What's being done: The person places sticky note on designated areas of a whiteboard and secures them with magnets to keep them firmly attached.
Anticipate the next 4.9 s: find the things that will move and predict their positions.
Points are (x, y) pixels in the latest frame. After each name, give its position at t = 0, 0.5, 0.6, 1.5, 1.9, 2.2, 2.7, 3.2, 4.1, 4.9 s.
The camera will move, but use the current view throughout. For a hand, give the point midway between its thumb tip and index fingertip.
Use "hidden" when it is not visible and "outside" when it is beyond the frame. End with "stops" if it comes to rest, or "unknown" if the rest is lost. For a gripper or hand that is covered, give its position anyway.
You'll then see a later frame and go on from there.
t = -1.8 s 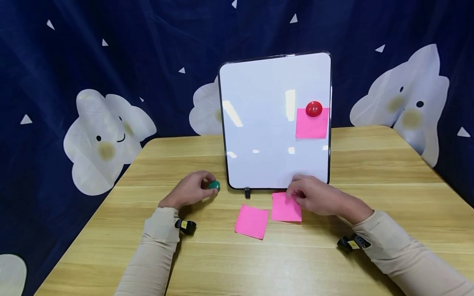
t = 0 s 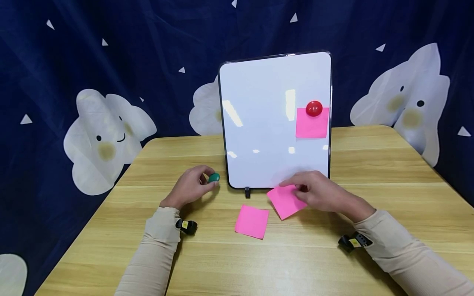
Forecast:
green round magnet: (214, 178) (213, 176) (213, 176) (214, 164) (217, 157) (220, 154) (229, 150) (241, 146) (257, 137) (267, 140)
pink sticky note: (287, 201) (285, 193) (285, 192) (285, 182) (282, 177) (283, 173) (282, 166) (283, 162) (283, 160) (280, 160)
left hand: (214, 181) (213, 180) (214, 179) (216, 164) (218, 159) (221, 155) (230, 152) (243, 147) (259, 136) (268, 142)
right hand: (287, 192) (287, 188) (287, 186) (287, 176) (286, 174) (285, 170) (287, 164) (287, 162) (287, 155) (285, 156)

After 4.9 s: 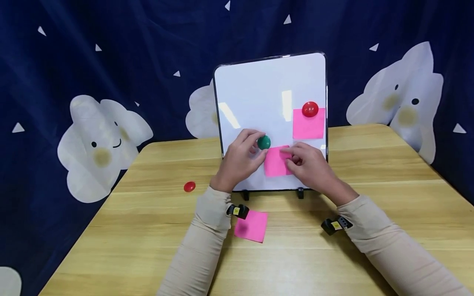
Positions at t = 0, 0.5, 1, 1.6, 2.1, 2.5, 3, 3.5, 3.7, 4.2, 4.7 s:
green round magnet: (264, 142) (265, 143) (268, 145) (272, 146) (276, 146) stops
left hand: (264, 143) (266, 144) (269, 146) (273, 147) (276, 147) (277, 147) (277, 147) (277, 147) (277, 147) (271, 147) (271, 154)

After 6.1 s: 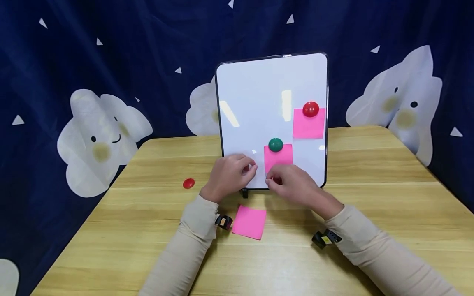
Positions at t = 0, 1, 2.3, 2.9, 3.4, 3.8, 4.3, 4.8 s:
pink sticky note: (250, 222) (250, 222) (249, 221) (250, 220) (255, 220) (258, 220) stops
left hand: (253, 167) (231, 174) (198, 172) (190, 172) (188, 177) (190, 180) (190, 184) (190, 184)
right hand: (266, 184) (252, 206) (252, 218) (253, 219) (257, 219) stops

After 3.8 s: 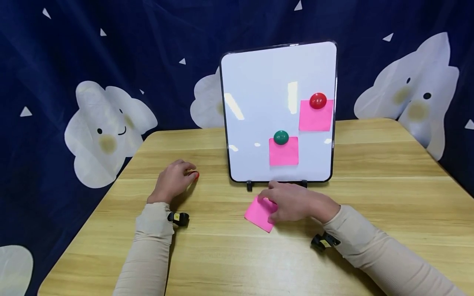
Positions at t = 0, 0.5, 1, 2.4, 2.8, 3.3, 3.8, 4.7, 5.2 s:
pink sticky note: (262, 214) (263, 213) (265, 212) (265, 209) (265, 210) (267, 210) (266, 210) (263, 207) (261, 201)
right hand: (264, 212) (264, 211) (263, 210) (269, 209) (269, 209) (270, 210) (269, 210) (268, 207) (264, 202)

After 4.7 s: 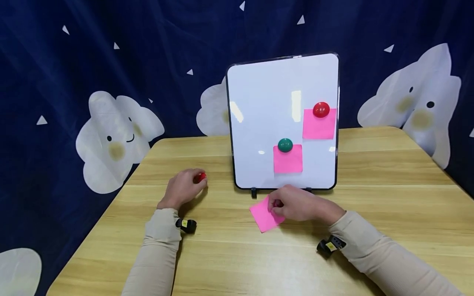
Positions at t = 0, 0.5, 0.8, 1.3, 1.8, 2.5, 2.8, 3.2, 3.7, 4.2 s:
pink sticky note: (267, 213) (265, 207) (265, 205) (265, 203) (265, 201) (264, 195) (263, 190) (265, 182) (268, 177) (265, 169)
red round magnet: (201, 177) (205, 175) (207, 174) (208, 172) (210, 171) (217, 168) (219, 162) (225, 154) (227, 146) (234, 141)
left hand: (204, 177) (207, 176) (208, 175) (210, 174) (212, 173) (218, 169) (220, 164) (227, 155) (230, 146) (236, 141)
right hand: (272, 213) (269, 208) (268, 206) (268, 205) (267, 202) (267, 197) (267, 192) (269, 185) (271, 179) (269, 172)

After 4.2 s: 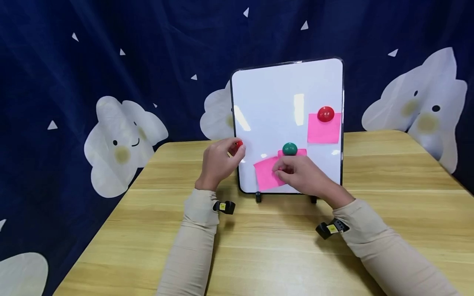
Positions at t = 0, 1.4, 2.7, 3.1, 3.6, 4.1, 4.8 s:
pink sticky note: (270, 173) (268, 149) (256, 137) stops
red round magnet: (238, 146) (241, 136) (238, 134) (238, 135) (238, 138) (239, 136) (241, 129)
left hand: (241, 145) (243, 134) (242, 132) (240, 133) (240, 135) (241, 135) (243, 127)
right hand: (274, 176) (272, 150) (259, 139) (260, 136) (261, 135) (259, 137) (256, 138)

